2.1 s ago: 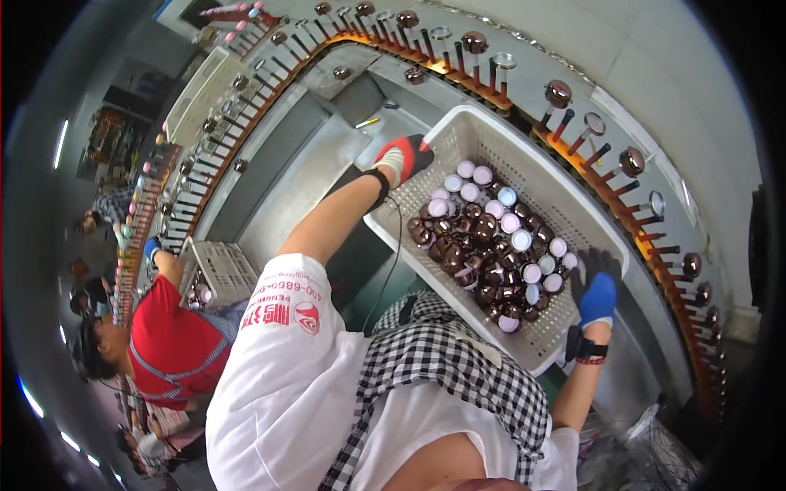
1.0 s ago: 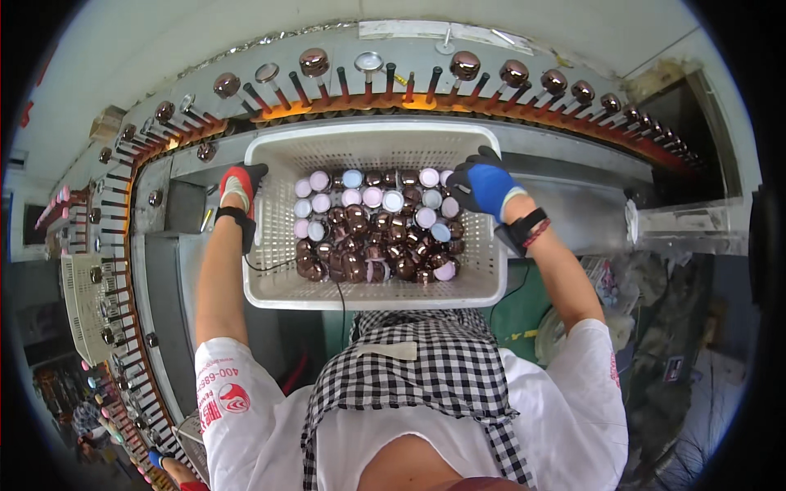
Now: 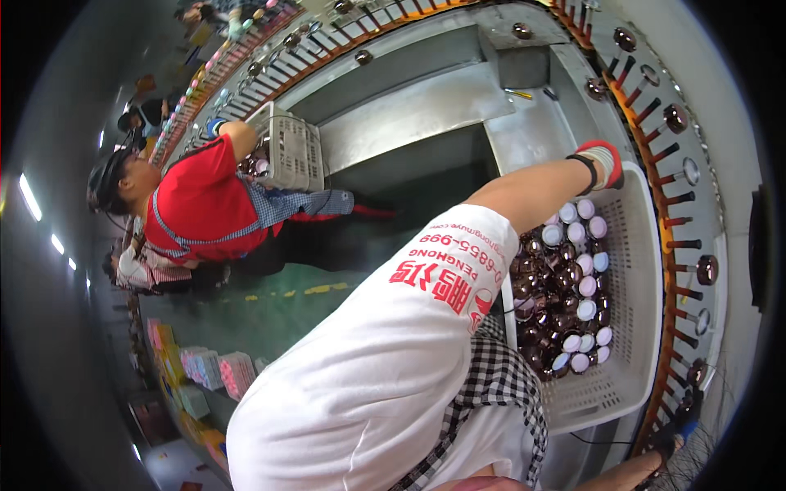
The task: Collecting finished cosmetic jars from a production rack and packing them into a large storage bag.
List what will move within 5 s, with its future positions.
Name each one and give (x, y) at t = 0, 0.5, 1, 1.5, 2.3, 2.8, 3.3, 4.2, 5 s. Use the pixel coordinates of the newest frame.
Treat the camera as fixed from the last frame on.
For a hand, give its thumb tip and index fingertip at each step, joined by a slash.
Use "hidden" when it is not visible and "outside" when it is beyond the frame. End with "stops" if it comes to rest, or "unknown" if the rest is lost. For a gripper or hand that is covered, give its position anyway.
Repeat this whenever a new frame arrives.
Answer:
white perforated plastic basket: (577, 295) (575, 301) (557, 286) (557, 289) (552, 288) (556, 295) (555, 295) (579, 284) (595, 278)
glossy bronze cosmetic jar: (676, 454) (676, 454) (676, 454) (683, 378) (543, 320) (543, 320) (543, 320) hidden hidden
glossy bronze cosmetic jar: hidden hidden hidden hidden (663, 450) (672, 409) (626, 360) (608, 269) hidden
left hand: (615, 184)/(604, 173) (614, 191)/(603, 180) (597, 167)/(587, 151) (600, 172)/(593, 166) (598, 172)/(591, 166) (601, 181)/(592, 170) (602, 183)/(592, 169) (606, 210)/(612, 204) (554, 91)/(556, 83)
right hand: (691, 399)/(692, 395) (658, 374)/(666, 366) (600, 378)/(609, 368) (678, 355)/(677, 355) (645, 369)/(654, 364) (672, 395)/(677, 396) (597, 351)/(616, 332) (581, 256)/(621, 285) (565, 222)/(561, 233)

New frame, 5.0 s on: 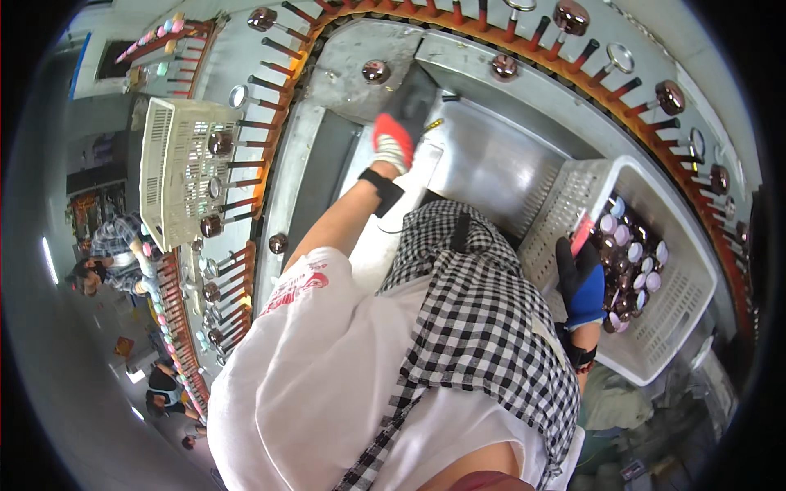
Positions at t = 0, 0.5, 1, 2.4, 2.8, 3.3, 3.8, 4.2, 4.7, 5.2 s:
white perforated plastic basket: (620, 264) (614, 260) (618, 288) (622, 312) (624, 305) (620, 305) (622, 310) (626, 310) (626, 310) (625, 291)
glossy bronze cosmetic jar: (376, 71) (409, 36) hidden hidden hidden hidden hidden hidden hidden hidden
glossy bronze cosmetic jar: hidden hidden hidden (751, 303) (751, 303) (726, 212) (629, 250) (562, 269) stops
left hand: (431, 102)/(422, 86) (420, 32)/(401, 13) (188, 41)/(157, 39) (629, 248)/(666, 260) (673, 220)/(689, 216) (691, 231)/(703, 227) (685, 278)/(699, 271) (740, 280)/(750, 270) (722, 207)/(736, 190) (731, 239)/(740, 230)
right hand: (560, 238)/(563, 242) (582, 240)/(586, 250) (595, 245)/(600, 255) (564, 316)/(576, 314) (554, 318)/(571, 318) (543, 317)/(560, 316) (532, 322)/(554, 321) (530, 318)/(551, 318) (525, 327)/(542, 324) (509, 324)/(522, 315)

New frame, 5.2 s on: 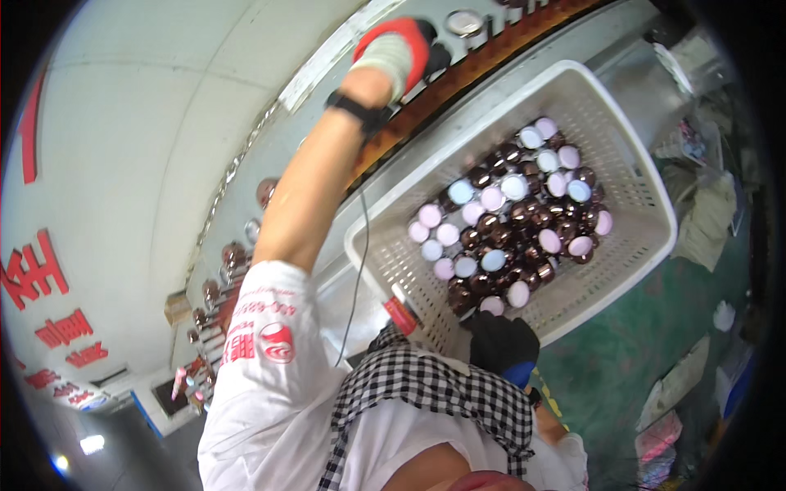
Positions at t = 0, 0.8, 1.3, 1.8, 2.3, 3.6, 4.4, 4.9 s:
white perforated plastic basket: (510, 215) (543, 232) (543, 232) (543, 232) (543, 232) (543, 232) (543, 232) (530, 225)
glossy bronze cosmetic jar: (415, 47) (551, 256) (564, 264) (567, 267) hidden hidden hidden hidden
glossy bronze cosmetic jar: hidden hidden hidden hidden hidden (539, 211) (516, 262) hidden
left hand: (447, 78)/(441, 56) (514, 259)/(555, 249) (424, 79)/(410, 52) (479, 200)/(500, 158) (500, 232)/(524, 193) (536, 223)/(558, 181) (421, 262)/(413, 226) (326, 271)/(304, 269)
right hand: (480, 345)/(474, 334) (520, 283)/(556, 246) (539, 286)/(583, 229) (546, 279)/(581, 238) (545, 276)/(569, 241) (548, 274)/(559, 248) (495, 288)/(528, 232) (494, 264)/(504, 231)

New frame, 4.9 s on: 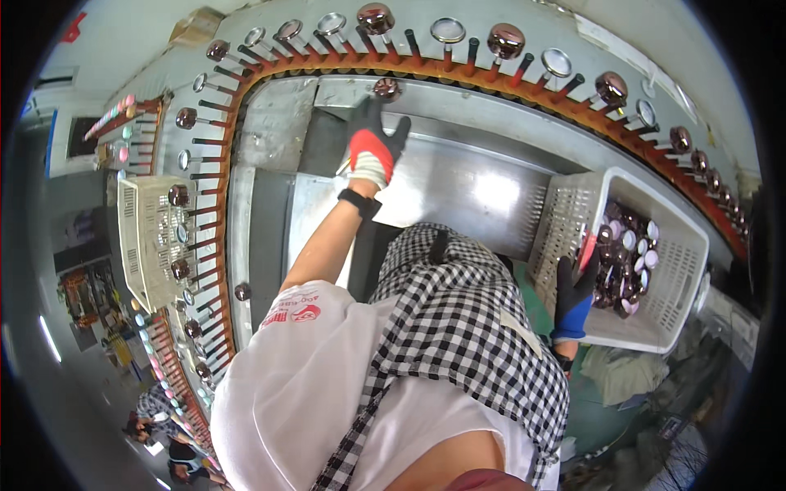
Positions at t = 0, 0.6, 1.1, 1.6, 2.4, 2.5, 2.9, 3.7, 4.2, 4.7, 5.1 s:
white perforated plastic basket: (624, 260) (629, 262) (608, 214) (618, 228) (627, 225) (622, 223) (601, 242) (610, 233) (600, 245) (598, 241) (599, 234)
glossy bronze cosmetic jar: (386, 88) (437, 114) (540, 77) (657, 74) (617, 58) (606, 48) outside hidden hidden hidden hidden
left hand: (409, 121)/(385, 99) (454, 134)/(421, 104) (527, 141)/(502, 76) (601, 137)/(598, 61) (580, 113)/(577, 54) (574, 104)/(569, 49) (469, 38)/outside (500, 30)/outside (554, 145)/(583, 123) (560, 136)/(566, 123) (585, 81)/(583, 73)
right hand: (570, 262)/(595, 245) (595, 276)/(611, 254) (518, 218)/(537, 186) (525, 203)/(528, 175) (610, 218)/(625, 192) (606, 232)/(620, 208) (540, 207)/(536, 185) (579, 274)/(583, 258) (569, 282)/(576, 267) (567, 282)/(576, 265) (568, 280)/(578, 260)

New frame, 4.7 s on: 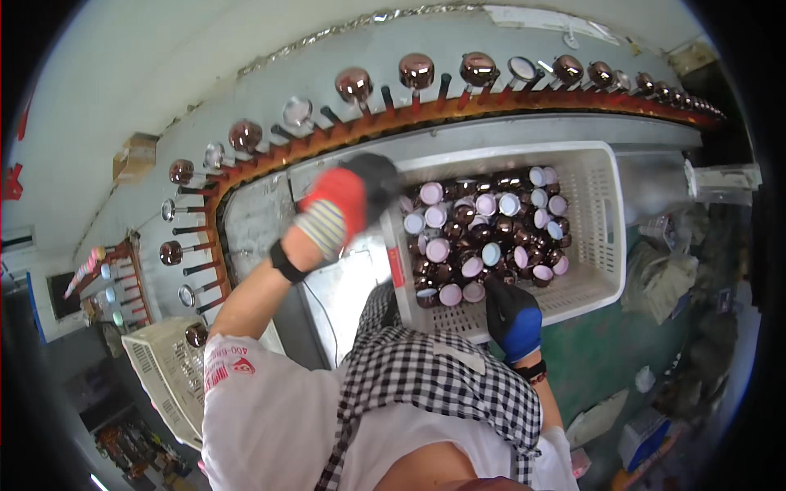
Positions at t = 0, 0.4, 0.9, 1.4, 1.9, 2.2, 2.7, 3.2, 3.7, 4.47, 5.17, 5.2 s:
white perforated plastic basket: (501, 239) (500, 234) (504, 230) (512, 232) (503, 234) (535, 233) (545, 227) (507, 237) (502, 237) (502, 226) (496, 222) (496, 223)
glossy bronze cosmetic jar: (416, 70) (416, 70) (465, 66) hidden hidden hidden hidden hidden hidden hidden hidden hidden
glossy bronze cosmetic jar: hidden hidden hidden (554, 72) (469, 66) (483, 257) hidden hidden hidden hidden hidden hidden
glossy bronze cosmetic jar: hidden hidden hidden hidden hidden hidden hidden hidden (430, 80) (402, 80) hidden hidden
left hand: (391, 200)/(389, 179) (383, 114)/(378, 105) (487, 81)/(477, 64) (518, 222)/(529, 206) (485, 76)/(472, 57) (511, 181)/(527, 152) (494, 222)/(520, 199) (421, 223)/(431, 213) (447, 229)/(458, 220) (420, 96)/(419, 77) (443, 233)/(448, 224) (444, 231)/(448, 224)
right hand: (492, 299)/(491, 281) (492, 298)/(488, 277) (491, 297)/(489, 274) (492, 295)/(495, 275) (491, 287)/(492, 267) (495, 297)/(498, 277) (493, 298)/(498, 275) (509, 280)/(512, 264) (527, 282)/(530, 268) (526, 285)/(527, 268) (428, 127)/(450, 75) (411, 109)/(429, 54)

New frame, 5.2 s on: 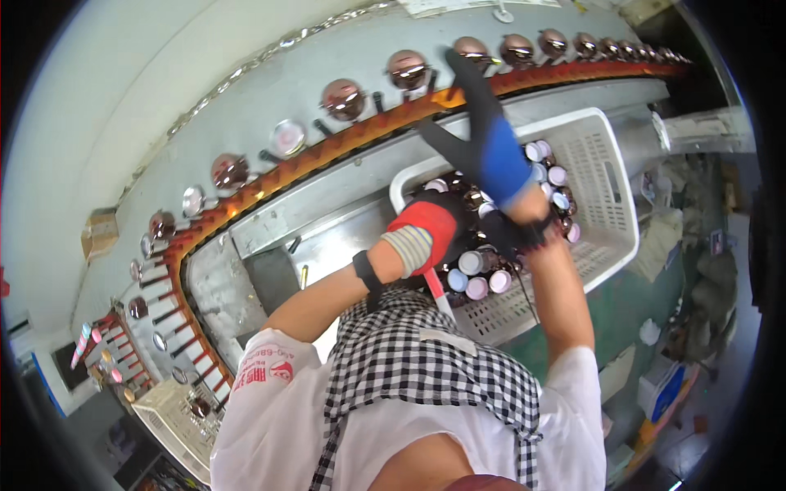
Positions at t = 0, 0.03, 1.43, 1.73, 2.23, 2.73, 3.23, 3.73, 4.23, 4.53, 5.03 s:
glossy bronze cosmetic jar: hidden hidden hidden hidden hidden (531, 45) (525, 135) (540, 230) (533, 256) (543, 272) (540, 272)
left hand: (456, 238)/(459, 227) (457, 237)/(459, 227) (459, 236)/(463, 226) (466, 235)/(470, 223) (466, 236)/(473, 222) (466, 231)/(470, 219) (472, 227)/(479, 215) (479, 244)/(504, 209) (474, 272)/(512, 249) (488, 284)/(521, 269) (481, 277)/(516, 259)
right hand: (430, 131)/(449, 65) (406, 112)/(422, 42) (449, 72)/(447, 64) (410, 71)/(413, 56) (480, 90)/(484, 49) (487, 126)/(487, 98) (509, 138)/(509, 112) (513, 245)/(551, 182) (510, 279)/(541, 230) (519, 291)/(554, 245) (518, 288)/(554, 243)

